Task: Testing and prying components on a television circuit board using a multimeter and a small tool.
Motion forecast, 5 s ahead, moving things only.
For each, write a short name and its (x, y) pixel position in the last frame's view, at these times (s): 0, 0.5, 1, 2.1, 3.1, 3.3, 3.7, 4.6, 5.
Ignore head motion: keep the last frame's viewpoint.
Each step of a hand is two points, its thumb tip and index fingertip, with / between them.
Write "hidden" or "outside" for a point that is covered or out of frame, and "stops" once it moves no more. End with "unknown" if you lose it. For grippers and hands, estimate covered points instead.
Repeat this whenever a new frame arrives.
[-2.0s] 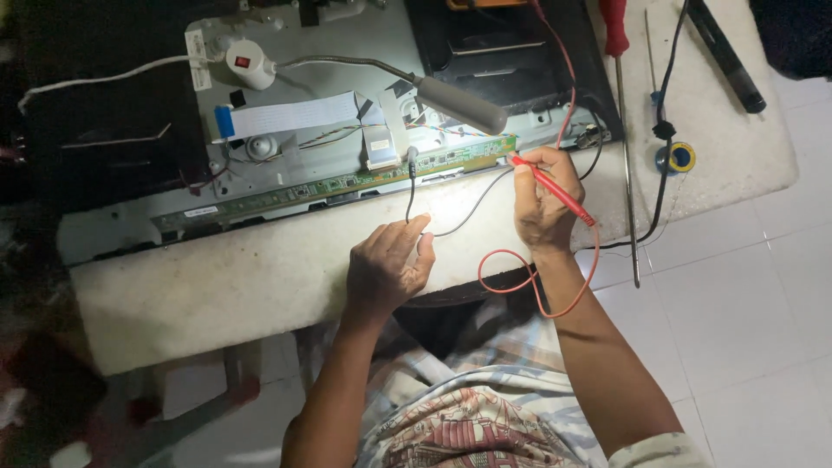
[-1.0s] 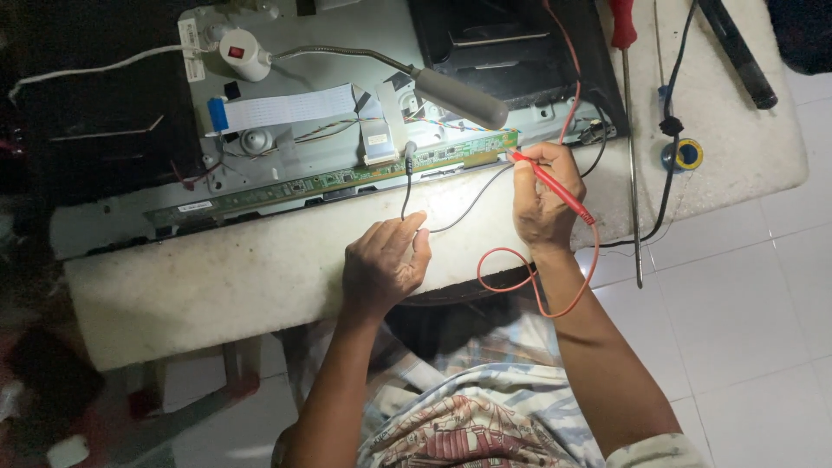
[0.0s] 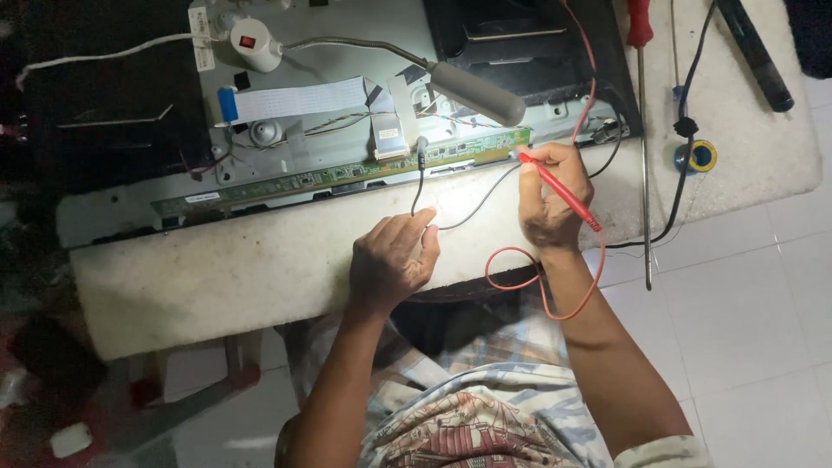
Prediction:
red multimeter probe: (562, 190) (543, 190) (542, 191) (550, 189) stops
right hand: (526, 163)/(528, 158) (507, 164)/(511, 156) (507, 165)/(511, 158) (520, 163)/(524, 158) stops

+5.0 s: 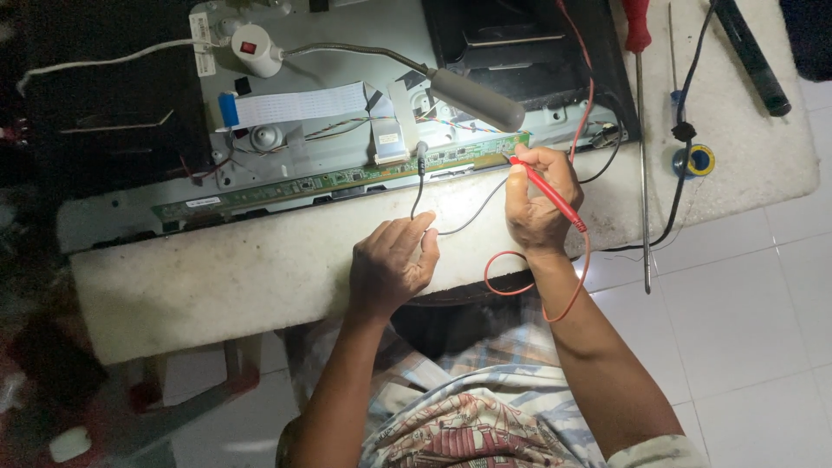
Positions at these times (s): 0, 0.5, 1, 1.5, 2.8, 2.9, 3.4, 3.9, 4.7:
right hand: (519, 166)/(523, 160) (519, 166)/(523, 160) (501, 175)/(505, 168) (499, 174)/(503, 167) (501, 168)/(504, 161) stops

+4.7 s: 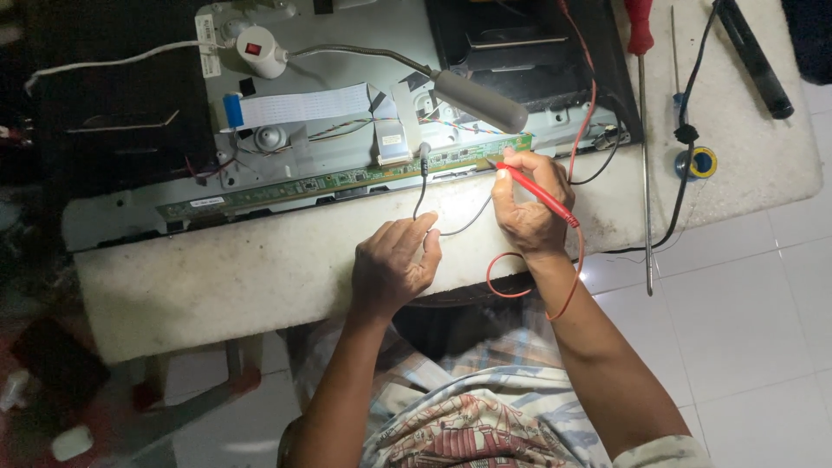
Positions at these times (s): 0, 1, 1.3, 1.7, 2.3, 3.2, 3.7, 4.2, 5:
gooseneck lamp with white base and grey head: (481, 103) (481, 103) (481, 103) (481, 103) (487, 105) outside (429, 33) (464, 43) (522, 61)
left hand: (434, 233)/(437, 218) (434, 233)/(437, 218) (434, 233)/(437, 217) (367, 191)/(352, 156) (292, 68)/(279, 29) outside outside unknown

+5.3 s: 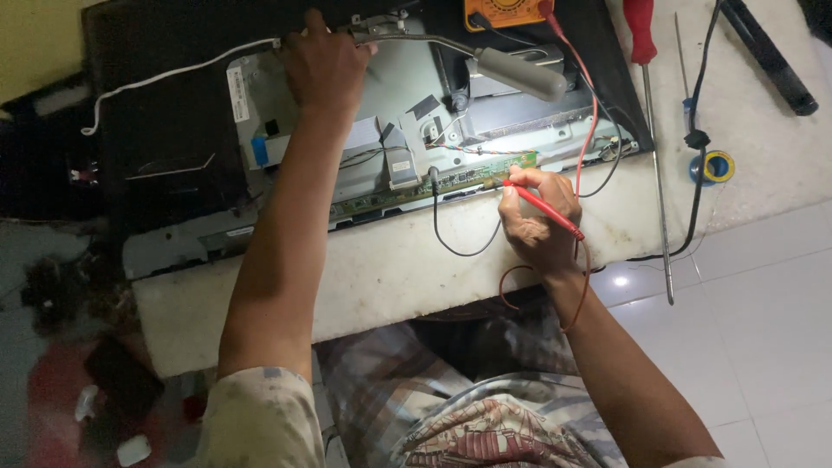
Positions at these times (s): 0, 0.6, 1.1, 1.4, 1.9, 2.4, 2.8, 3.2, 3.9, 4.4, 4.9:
gooseneck lamp with white base and grey head: (520, 74) (517, 76) (517, 76) (526, 83) (518, 83) (507, 90) stops
left hand: (375, 44)/(338, 48) (361, 84)/(355, 32) (412, 139)/(427, 107) (468, 74)/(526, 51) (444, 64)/(505, 54) (428, 72)/(475, 48) (411, 208)/(423, 185) (432, 205)/(418, 178) (439, 181)/(433, 158) (434, 182)/(434, 162) (432, 182)/(431, 161)

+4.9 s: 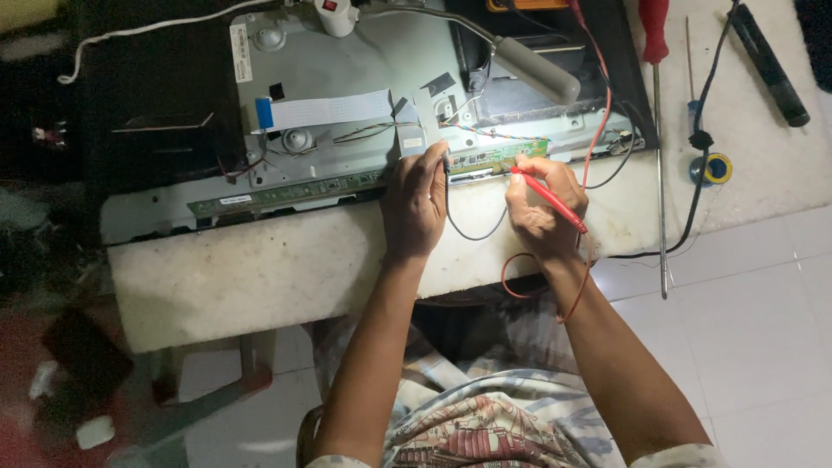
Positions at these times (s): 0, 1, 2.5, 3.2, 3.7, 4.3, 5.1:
gooseneck lamp with white base and grey head: (536, 70) (536, 70) (536, 70) (536, 70) (536, 70) (536, 70) (509, 128)
left hand: (443, 165)/(445, 143) (443, 165)/(445, 142) (444, 162)/(445, 143) (444, 164)/(445, 142) (445, 163)/(446, 141) (426, 164)/(433, 138) (351, 45)/(354, 16)

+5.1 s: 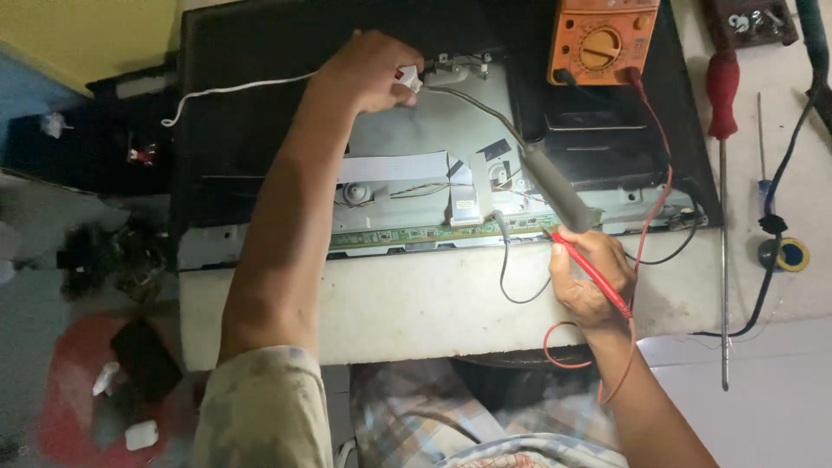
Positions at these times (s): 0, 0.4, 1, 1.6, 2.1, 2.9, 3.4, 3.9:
gooseneck lamp with white base and grey head: (559, 187) (552, 91) (565, 94) (499, 145) (495, 136) (527, 158) (518, 183) (413, 90)
left hand: (412, 102)/(418, 76) (389, 61)/(358, 46) (391, 71)/(396, 50) (390, 74)/(399, 66) (479, 235)/(482, 206) (497, 150)/(532, 105) (460, 127)/(472, 110) (404, 56)/(417, 48)

